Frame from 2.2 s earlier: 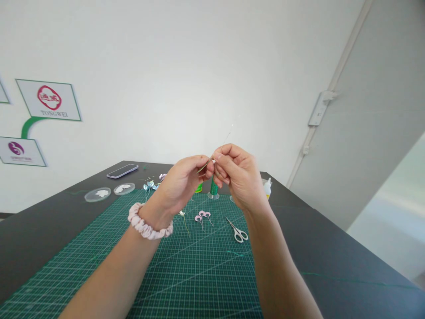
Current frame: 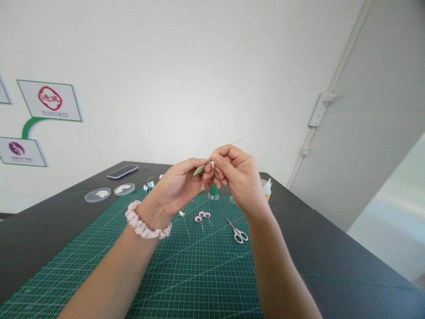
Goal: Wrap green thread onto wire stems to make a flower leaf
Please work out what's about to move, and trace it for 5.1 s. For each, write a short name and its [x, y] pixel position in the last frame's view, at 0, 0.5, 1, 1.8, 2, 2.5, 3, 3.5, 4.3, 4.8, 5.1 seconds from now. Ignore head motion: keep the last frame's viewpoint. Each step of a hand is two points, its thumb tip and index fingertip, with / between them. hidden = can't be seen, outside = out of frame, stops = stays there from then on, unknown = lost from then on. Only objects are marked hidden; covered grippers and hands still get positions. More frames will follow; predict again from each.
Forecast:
green thread-wrapped leaf on wire stem: [201, 169] [208, 158] [207, 155] [200, 170] [202, 169] [208, 157] [207, 157] [209, 159] [196, 168] [195, 167] [198, 168]
right hand: [210, 154]/[213, 163] [217, 147]/[215, 161] [214, 149]/[214, 158] [212, 155]/[216, 163] [211, 157]/[215, 164] [215, 157]/[212, 157] [210, 152]/[213, 160] [212, 153]/[216, 160] [208, 159]/[208, 168] [205, 157]/[208, 164] [216, 160]/[212, 157]

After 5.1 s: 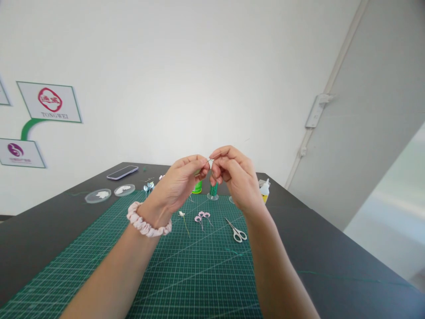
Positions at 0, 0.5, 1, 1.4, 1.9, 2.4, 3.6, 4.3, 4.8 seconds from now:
green thread-wrapped leaf on wire stem: [201, 169] [207, 160] [206, 154] [204, 149] [210, 149] [209, 148] [203, 160] [205, 153] [207, 152]
left hand: [211, 162]/[209, 173] [207, 156]/[207, 167] [204, 152]/[205, 162] [203, 149]/[205, 158] [207, 152]/[211, 158] [200, 139]/[207, 153] [209, 156]/[202, 170] [203, 153]/[203, 164] [207, 154]/[209, 164]
right hand: [217, 162]/[213, 159] [211, 159]/[213, 161] [211, 154]/[214, 159] [212, 144]/[214, 156] [214, 143]/[221, 156] [214, 141]/[220, 153] [209, 154]/[210, 165] [212, 154]/[213, 157] [211, 149]/[216, 158]

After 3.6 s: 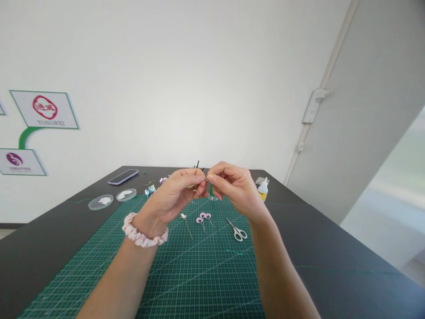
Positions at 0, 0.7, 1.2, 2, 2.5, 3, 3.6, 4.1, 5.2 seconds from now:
green thread-wrapped leaf on wire stem: [201, 182] [203, 173] [204, 174] [196, 189] [197, 188] [203, 175] [206, 175] [202, 188] [197, 187]
left hand: [207, 177]/[200, 192] [201, 173]/[201, 183] [204, 175]/[206, 185] [206, 175]/[205, 193] [209, 177]/[201, 194] [202, 173]/[203, 185] [205, 177]/[208, 189] [211, 177]/[210, 199] [208, 176]/[209, 188]
right hand: [206, 176]/[207, 187] [209, 174]/[210, 178] [208, 171]/[212, 180] [209, 175]/[213, 184] [207, 175]/[211, 185] [209, 177]/[209, 176] [207, 170]/[211, 184] [211, 174]/[216, 188] [215, 170]/[214, 181]

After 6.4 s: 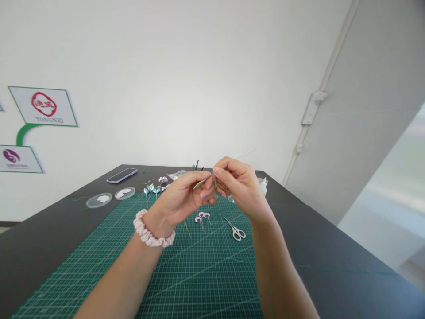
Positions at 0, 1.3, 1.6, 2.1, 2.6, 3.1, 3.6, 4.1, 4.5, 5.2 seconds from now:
green thread-wrapped leaf on wire stem: [201, 183] [198, 181] [209, 174] [210, 175] [197, 179] [195, 179] [195, 176] [194, 172] stops
left hand: [212, 172]/[207, 190] [208, 170]/[209, 184] [209, 169]/[211, 193] [214, 172]/[210, 190] [209, 170]/[209, 185] [206, 169]/[209, 179] [204, 167]/[206, 175] stops
right hand: [211, 169]/[214, 182] [210, 163]/[215, 177] [213, 166]/[218, 182] [213, 167]/[217, 181] [215, 172]/[214, 164] [213, 169]/[213, 164] [206, 169]/[209, 176] stops

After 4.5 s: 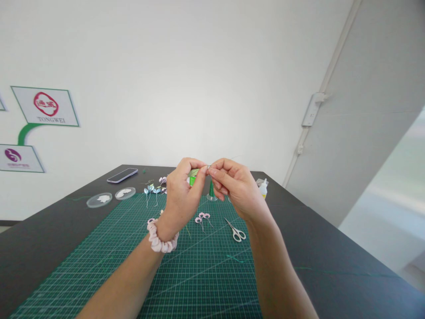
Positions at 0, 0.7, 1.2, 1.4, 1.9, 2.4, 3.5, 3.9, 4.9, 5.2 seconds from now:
green thread-wrapped leaf on wire stem: [195, 173] [197, 173] [199, 176] [209, 173] [210, 174] [209, 172] [198, 174] [199, 175] [208, 174] [204, 171]
left hand: [205, 167]/[206, 171] [203, 169]/[207, 174] [209, 171]/[210, 175] [210, 170]/[211, 184] [212, 174]/[209, 185] [210, 171]/[209, 180] [206, 169]/[207, 176] [208, 170]/[209, 176] [211, 170]/[206, 181] [207, 166]/[205, 177]
right hand: [206, 168]/[211, 176] [207, 166]/[211, 176] [210, 167]/[215, 180] [211, 169]/[215, 181] [210, 171]/[214, 185] [214, 175]/[216, 181] [212, 170]/[212, 178] [212, 165]/[215, 177] [213, 167]/[213, 178] [209, 169]/[211, 176]

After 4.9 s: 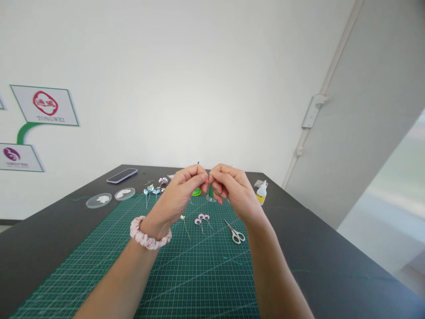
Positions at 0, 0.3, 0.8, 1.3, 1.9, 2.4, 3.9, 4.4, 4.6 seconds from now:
green thread-wrapped leaf on wire stem: [207, 180] [203, 177] [200, 170] [207, 158] [202, 157] stops
left hand: [210, 176]/[205, 187] [206, 172]/[204, 183] [209, 164]/[210, 173] [207, 157]/[206, 164] [204, 156]/[203, 160] stops
right hand: [212, 173]/[212, 184] [208, 174]/[211, 182] [211, 160]/[214, 172] [207, 155]/[210, 164] [205, 158]/[205, 160] [201, 157]/[203, 161] [205, 155]/[205, 158] [202, 157]/[204, 162] [202, 157]/[204, 162]

